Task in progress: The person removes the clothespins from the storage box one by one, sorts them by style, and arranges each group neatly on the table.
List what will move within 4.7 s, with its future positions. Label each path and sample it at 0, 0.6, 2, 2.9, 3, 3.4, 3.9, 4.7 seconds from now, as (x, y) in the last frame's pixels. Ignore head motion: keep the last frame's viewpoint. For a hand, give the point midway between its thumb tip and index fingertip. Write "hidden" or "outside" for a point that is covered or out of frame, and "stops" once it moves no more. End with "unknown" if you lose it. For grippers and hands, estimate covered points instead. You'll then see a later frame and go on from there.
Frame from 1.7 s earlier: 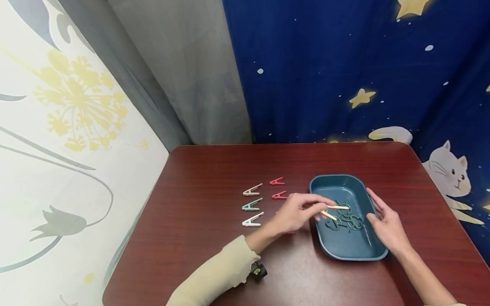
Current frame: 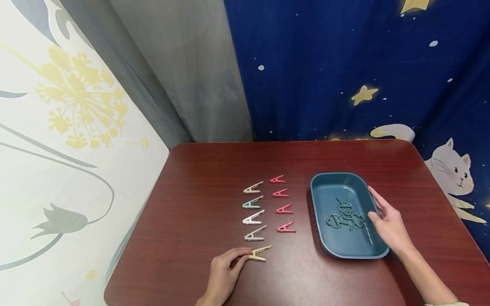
dark green round clip: (356, 221) (356, 221) (356, 221) (361, 224) (361, 224) (363, 227) (365, 231) (329, 177)
left hand: (246, 256) (244, 249) (357, 201) (363, 224) (363, 225) (365, 229) (364, 220) (327, 173)

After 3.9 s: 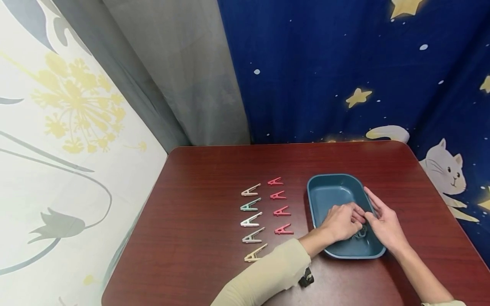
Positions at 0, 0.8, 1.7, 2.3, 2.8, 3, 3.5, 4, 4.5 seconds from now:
dark green round clip: (361, 231) (325, 178) (235, 177) (228, 188) stops
left hand: (360, 220) (322, 174) (230, 172) (220, 183) (217, 186) (215, 184) (230, 160) (310, 168) (343, 194)

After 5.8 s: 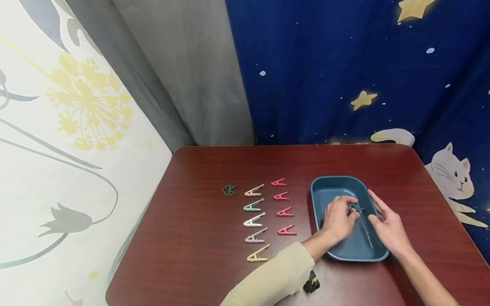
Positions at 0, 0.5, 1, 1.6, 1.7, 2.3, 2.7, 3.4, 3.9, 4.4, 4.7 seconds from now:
dark green round clip: (354, 208) (362, 191) (306, 163) (248, 176) (242, 181) (227, 202) stops
left hand: (355, 207) (352, 188) (296, 163) (237, 176) (232, 181) (217, 200) (217, 200) (212, 185) (247, 154) (329, 180) (338, 194)

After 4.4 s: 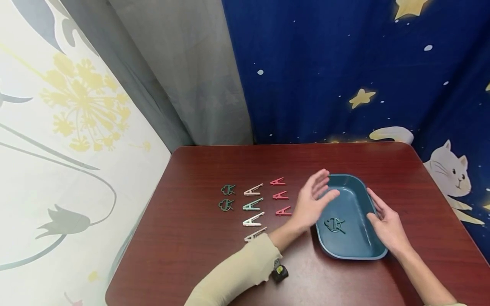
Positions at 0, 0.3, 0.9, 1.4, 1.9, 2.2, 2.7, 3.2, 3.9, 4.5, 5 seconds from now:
dark green round clip: (334, 224) (334, 224) (345, 230) (354, 235) (366, 245) (370, 239) (368, 233) (336, 197) (266, 184) (232, 209) (226, 222)
left hand: (327, 179) (336, 193) unknown

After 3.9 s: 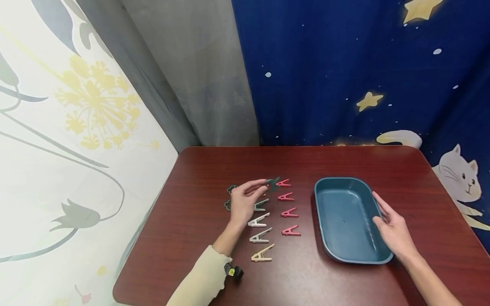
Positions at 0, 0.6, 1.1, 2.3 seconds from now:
dark green round clip: (272, 184) (238, 209) (231, 222) hidden
left hand: (263, 185) (228, 208) (221, 218) unknown

